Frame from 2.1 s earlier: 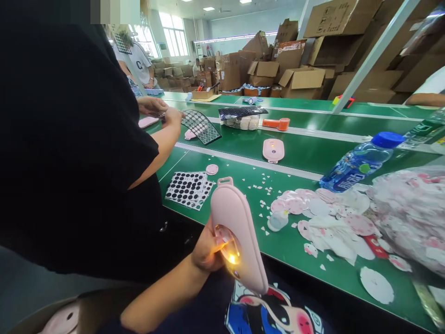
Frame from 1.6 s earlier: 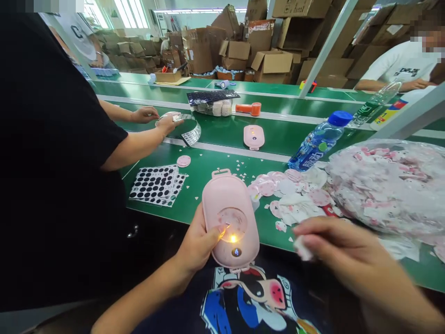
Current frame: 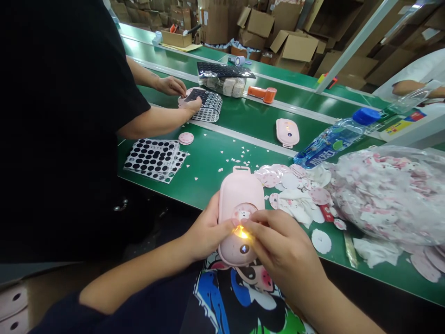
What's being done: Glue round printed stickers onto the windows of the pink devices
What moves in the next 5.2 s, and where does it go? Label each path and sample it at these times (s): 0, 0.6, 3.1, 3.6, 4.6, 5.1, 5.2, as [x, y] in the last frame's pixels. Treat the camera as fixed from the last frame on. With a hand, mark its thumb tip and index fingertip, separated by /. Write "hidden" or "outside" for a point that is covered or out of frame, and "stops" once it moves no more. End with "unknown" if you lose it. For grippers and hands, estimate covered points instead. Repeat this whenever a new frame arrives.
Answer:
pink device with lit window: [241, 216] [242, 213] [354, 148] stops
pink device with lit window: hidden hidden hidden [224, 109] [234, 161] stops
left hand: [241, 217]/[234, 190] [238, 226]/[230, 192] unknown
right hand: [254, 229]/[243, 224] [256, 223]/[267, 186] [284, 230]/[282, 214] [287, 181]/[286, 178] [256, 173]/[256, 167] [246, 210]/[237, 207] [246, 203]/[241, 195]

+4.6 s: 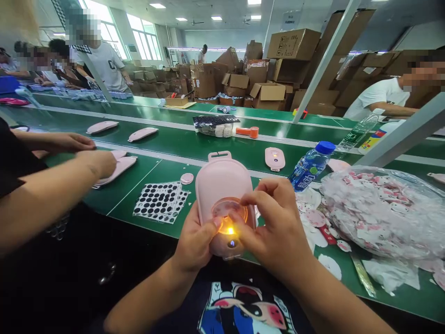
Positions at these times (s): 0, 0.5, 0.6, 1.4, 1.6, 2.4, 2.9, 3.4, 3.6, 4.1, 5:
pink device with lit window: [225, 202] [222, 205] [224, 205] [228, 210] [229, 211] [225, 215] [207, 217] [223, 219] [222, 220] [226, 222] [225, 223]
small glue bottle with yellow nozzle: hidden hidden hidden hidden hidden hidden [256, 221] [281, 249] [282, 249] [281, 254] [283, 255]
round pink printed sticker: [230, 213] [226, 217] [228, 216] [233, 223] [233, 223] [227, 222] [210, 222] [227, 235] [225, 240] [228, 244] [225, 244]
left hand: [222, 214]/[222, 198] [220, 214]/[219, 197] [222, 215]/[220, 198] [225, 223]/[221, 201] [224, 220]/[222, 202] [224, 229]/[215, 202] [210, 228]/[201, 204] [227, 246]/[217, 214] [228, 249]/[218, 215] [227, 252]/[219, 212] [227, 255]/[218, 212]
right hand: [240, 211]/[240, 206] [235, 243]/[228, 241] [235, 236]/[231, 230] [242, 224]/[257, 182] [241, 227]/[257, 183] [250, 228]/[263, 183] [253, 232]/[249, 215] [277, 258]/[265, 233] [280, 257]/[267, 234] [280, 261]/[267, 238] [283, 263]/[270, 240]

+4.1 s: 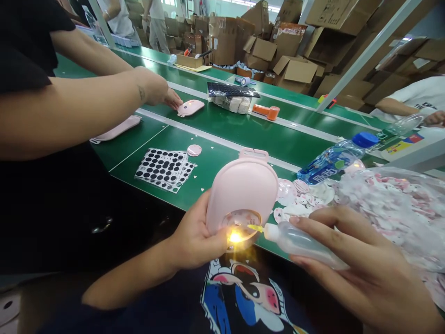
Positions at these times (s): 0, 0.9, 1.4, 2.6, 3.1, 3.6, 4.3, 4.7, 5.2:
pink device with lit window: [242, 200] [242, 200] [244, 200] hidden hidden [227, 185] [257, 227] [256, 229] [264, 230]
small glue bottle with yellow nozzle: [303, 244] [305, 245] [304, 248] [245, 181] stops
round pink printed sticker: [241, 223] [240, 223] [241, 223] hidden hidden [210, 187] [251, 226] [252, 226] [256, 228]
small white cartoon cutout: hidden hidden hidden hidden hidden [302, 194] [254, 230] stops
right hand: [301, 251]/[290, 224] [303, 252]/[292, 227] [301, 256]/[290, 232] [261, 189]/[261, 176] [303, 197]/[306, 190] [306, 197]/[307, 191] [259, 242]/[254, 231] [266, 241]/[257, 229] [273, 237]/[286, 202]

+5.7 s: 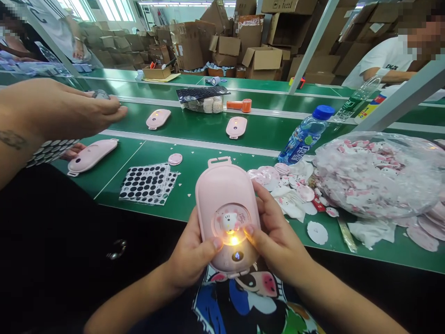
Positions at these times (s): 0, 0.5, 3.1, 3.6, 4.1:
pink device with lit window: [228, 216] [225, 214] [249, 126] stops
pink device with lit window: [159, 119] [159, 119] hidden [194, 193] [198, 206]
right hand: [247, 225]/[252, 182] [245, 231]/[252, 187] [277, 206]/[270, 200] [259, 185]/[249, 182] [271, 174]/[265, 177]

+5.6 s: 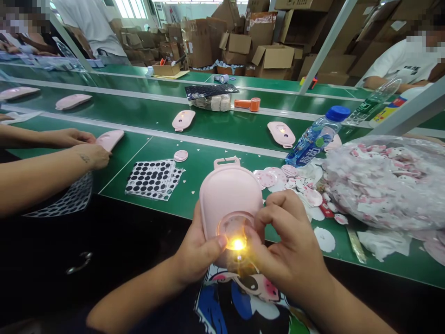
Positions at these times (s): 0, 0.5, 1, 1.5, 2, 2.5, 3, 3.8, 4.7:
pink device with lit window: [231, 210] [236, 216] [235, 220] [193, 204] [213, 212] [184, 198] [201, 206] [218, 216] [224, 223]
small glue bottle with yellow nozzle: [230, 180] [230, 180] [230, 180] [230, 180] [230, 180] [230, 180] [256, 215] [263, 246] [271, 258]
round pink printed sticker: [236, 229] [237, 234] [236, 231] [192, 204] [217, 222] [184, 205] [206, 216] [222, 225] [227, 233]
left hand: [226, 234]/[217, 193] [234, 234]/[226, 203] [230, 231]/[224, 200] [192, 206]/[184, 185] [209, 227]/[204, 202] [191, 208]/[178, 187] [201, 222]/[189, 198] [219, 232]/[211, 202] [221, 241]/[215, 205]
right hand: [254, 226]/[261, 239] [254, 231]/[253, 231] [249, 232]/[239, 235] [250, 231]/[242, 204] [225, 227]/[228, 189] [231, 193]/[241, 166] [248, 226]/[245, 200] [264, 246]/[250, 227] [271, 261]/[255, 237]

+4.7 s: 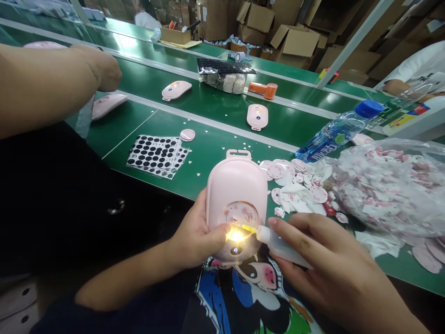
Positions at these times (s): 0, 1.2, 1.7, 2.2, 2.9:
pink device with lit window: [237, 206] [241, 216] [244, 215] [245, 219] [247, 218]
small glue bottle with yellow nozzle: [284, 245] [297, 251] [295, 248] [301, 251] [294, 262]
round pink printed sticker: [241, 216] [244, 226] [247, 226] [248, 229] [250, 231]
left hand: [235, 224]/[229, 187] [244, 232]/[233, 193] [243, 233]/[233, 193] [245, 236]/[238, 196] [248, 243]/[239, 196]
right hand: [283, 247]/[269, 223] [292, 251]/[282, 233] [291, 257]/[275, 240] [300, 271]/[277, 246] [290, 261]/[276, 245]

